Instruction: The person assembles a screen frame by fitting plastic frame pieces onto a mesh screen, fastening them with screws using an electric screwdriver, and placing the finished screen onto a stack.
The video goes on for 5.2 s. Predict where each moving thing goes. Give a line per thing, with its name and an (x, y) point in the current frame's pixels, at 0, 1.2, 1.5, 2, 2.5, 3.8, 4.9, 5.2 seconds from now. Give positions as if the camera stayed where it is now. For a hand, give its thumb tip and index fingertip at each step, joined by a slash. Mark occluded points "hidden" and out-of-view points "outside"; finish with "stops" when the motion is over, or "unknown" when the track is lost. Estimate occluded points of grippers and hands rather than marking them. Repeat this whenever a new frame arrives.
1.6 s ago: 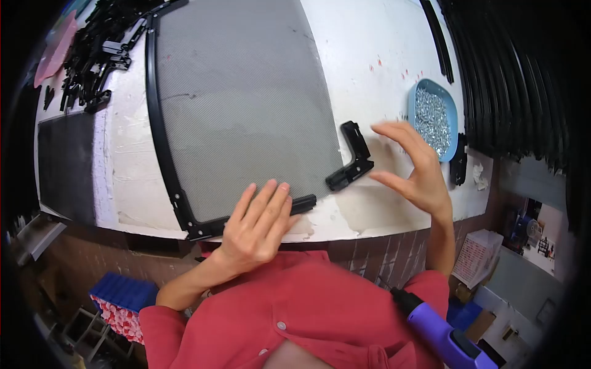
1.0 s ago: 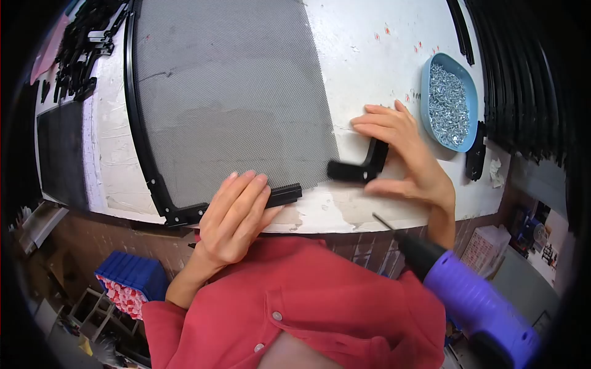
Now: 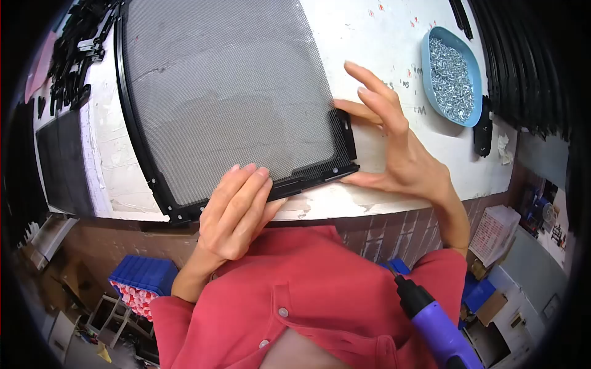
gray mesh screen with partial black frame: (226, 78) (209, 65) stops
purple electric screwdriver: (436, 327) (436, 327) (436, 327) (436, 327) (436, 327) (493, 315) outside (469, 295)
small silver screw: hidden hidden (452, 75) (400, 107) (396, 112) hidden (312, 211) (300, 177)
left hand: (275, 195)/(268, 179) (317, 178)/(326, 152) (364, 162)/(375, 131) (387, 89)/(403, 114) (386, 100)/(396, 124) (398, 108)/(373, 113) (267, 209)/(283, 232) (325, 188)/(315, 165)
right hand: (347, 173)/(358, 91) (449, 78)/(448, 69) (453, 78)/(455, 68) (405, 113)/(409, 99) (390, 105)/(393, 92) (468, 347)/(489, 351) outside outside/(523, 301)

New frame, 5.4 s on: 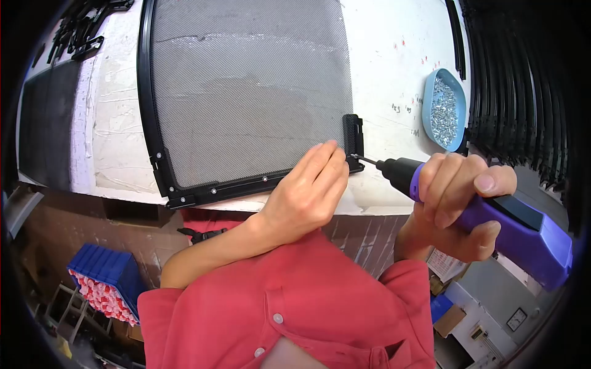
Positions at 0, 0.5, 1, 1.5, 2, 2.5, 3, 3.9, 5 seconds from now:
purple electric screwdriver: (480, 208) (478, 212) (498, 248) (491, 238) (488, 245) (452, 212) (453, 278) (463, 282) (483, 258)
small silver screw: hidden hidden hidden hidden hidden hidden (303, 219) (308, 231) hidden
left hand: (332, 181)/(338, 166) (333, 179)/(338, 161) (377, 151)/(374, 134) (431, 104)/(434, 104) (433, 109)/(434, 106) (439, 112)/(452, 102) (297, 219)/(304, 182) (305, 224)/(323, 192) (304, 184)/(308, 152)
right hand: (492, 245)/(483, 181) (457, 221)/(447, 178) (498, 291)/(516, 255) (500, 286)/(515, 251) (494, 299)/(512, 264) (497, 305)/(513, 264) outside/(468, 353) outside/(464, 360) (490, 313)/(516, 263)

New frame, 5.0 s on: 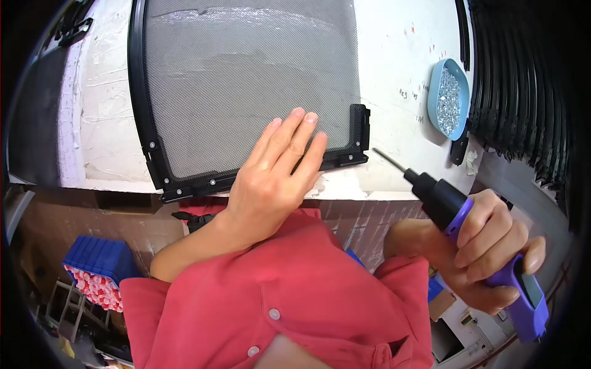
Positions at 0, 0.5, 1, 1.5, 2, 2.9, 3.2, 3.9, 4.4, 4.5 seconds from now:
gray mesh screen with partial black frame: (249, 39) (249, 39) (282, 10) (224, 55) (273, 38) (283, 10) stops
black L-shaped corner piece: (357, 150) (357, 150) (360, 150) (278, 218) (145, 188) (127, 169) stops
purple electric screwdriver: (485, 249) (481, 205) (503, 237) (479, 276) stops
long black frame strip: (462, 28) (462, 28) (462, 28) (462, 28) (462, 28) (278, 57) (270, 76) (452, 86) (346, 36) (345, 36)
left hand: (311, 168)/(317, 135) (342, 163)/(348, 152) (338, 172)/(345, 155) (188, 212)/(206, 209) (112, 92)/(122, 73) (147, 92)/(132, 35) (161, 118)/(142, 86) (272, 130)/(209, 52) (155, 107)/(110, 90) (153, 101)/(113, 85)
right hand: (500, 304)/(525, 260) (490, 237)/(488, 181) (482, 313)/(511, 256) (337, 141)/(326, 82) (463, 48)/(468, 43) (395, 74)/(391, 101) (382, 89)/(372, 102) unknown

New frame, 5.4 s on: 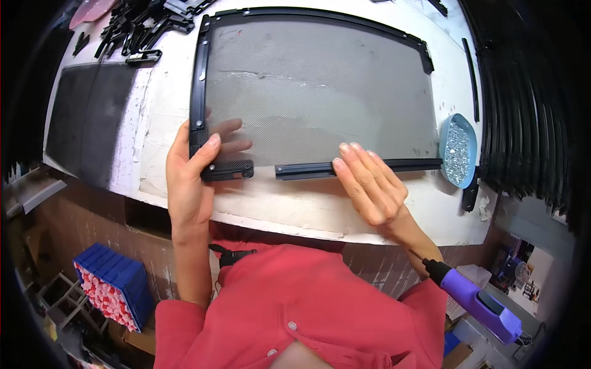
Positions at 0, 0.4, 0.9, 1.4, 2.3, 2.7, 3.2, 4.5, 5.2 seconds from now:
black L-shaped corner piece: (216, 171) (216, 173) (237, 194) (247, 198) (235, 180) (238, 186) (234, 182) stops
purple electric screwdriver: (476, 301) (476, 301) (476, 301) (476, 301) (476, 301) (476, 301) (476, 301) (467, 311) (472, 282)
long black frame strip: (362, 167) (360, 159) (356, 170) (356, 169) (365, 159) (362, 153) (355, 152) stops
small silver screw: hidden hidden hidden hidden hidden hidden hidden (348, 225) (319, 238)
left hand: (217, 133)/(214, 110) (218, 137)/(215, 114) (235, 155)/(227, 132) (238, 165)/(228, 143) (283, 188)/(279, 162) (295, 191)/(279, 164) (278, 187)/(280, 165) (343, 225)/(347, 225) (317, 235)/(327, 240)
right hand: (348, 169)/(339, 157) (340, 159)/(329, 147) (325, 178)/(313, 170) (323, 186)/(308, 174) (328, 182)/(312, 163) (334, 184)/(315, 166) (466, 155)/(471, 137) (451, 347)/(469, 347) outside/(466, 332)

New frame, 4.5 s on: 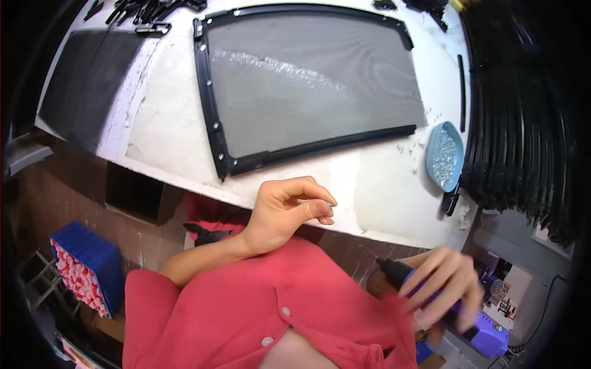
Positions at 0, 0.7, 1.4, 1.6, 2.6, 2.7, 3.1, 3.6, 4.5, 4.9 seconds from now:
gray mesh screen with partial black frame: (312, 76) (312, 76) (312, 76) (312, 76) (299, 50) (296, 25) (327, 75) (326, 82) (335, 51) (335, 51)
black L-shaped corner piece: (229, 165) (229, 165) (229, 165) (229, 165) (194, 148) (125, 91) hidden hidden outside hidden
purple electric screwdriver: (448, 304) (449, 271) (406, 167) (400, 167) (441, 302) stops
long black frame strip: (337, 143) (337, 143) (337, 143) (337, 143) (313, 147) (259, 124) (241, 84) (249, 78) (261, 36) (261, 36)
short black frame strip: hidden hidden hidden hidden hidden hidden hidden hidden (292, 72) (307, 109)
small silver screw: (331, 205) (302, 215) (203, 152) (195, 142) hidden hidden hidden hidden hidden hidden
left hand: (326, 204)/(330, 205) (300, 210)/(309, 219) (284, 166)/(234, 102) (281, 163)/(240, 108) (203, 76)/(210, 54) outside outside outside (293, 77)/(289, 68) (305, 164)/(299, 158)
right hand: (436, 335)/(459, 328) (411, 362)/(470, 272) (288, 141)/(292, 53) (255, 127)/(264, 62) (380, 168)/(378, 113) (414, 136)/(431, 98) (403, 106)/(398, 104) (389, 112)/(401, 98) (385, 90)/(390, 68) (357, 123)/(349, 105)

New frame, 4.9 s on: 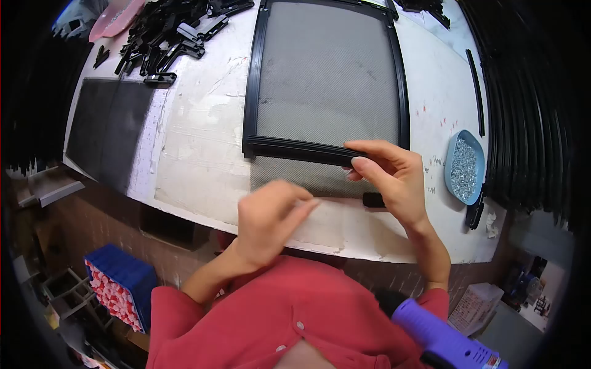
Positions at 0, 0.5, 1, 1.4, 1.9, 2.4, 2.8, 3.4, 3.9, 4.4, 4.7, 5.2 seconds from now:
gray mesh screen with partial black frame: (328, 81) (328, 81) (332, 105) (324, 114) (318, 117) (322, 116) (322, 118) (324, 114) (326, 115) (328, 109) (314, 114) (307, 96)
long black frame strip: (254, 78) (254, 78) (250, 90) (238, 93) (231, 94) (235, 93) (233, 95) (235, 90) (233, 93) (232, 91) (223, 101) (225, 93)
short black frame strip: (307, 151) (298, 191) (301, 203) (288, 207) (286, 213) (289, 210) (301, 212) (307, 209) (315, 211) (316, 213) (313, 213) (308, 216)
left hand: (311, 203)/(305, 198) (317, 206)/(321, 192) (318, 214)/(322, 206) (300, 230)/(306, 213) (298, 235)/(305, 217) (301, 231)/(308, 212) (315, 234)/(321, 217) (323, 220)/(326, 214) (336, 223)/(345, 209) (333, 223)/(343, 209) (332, 222)/(345, 207) (333, 232)/(345, 207)
right hand: (356, 160)/(348, 141) (341, 184)/(329, 181) (388, 144)/(397, 132) (391, 141)/(384, 135) (392, 143)/(386, 136) (381, 153)/(382, 135) (373, 161)/(381, 139) (376, 158)/(374, 134) (377, 162)/(376, 139) (375, 158)/(389, 157) (370, 155)/(387, 156) (362, 219)/(357, 205)

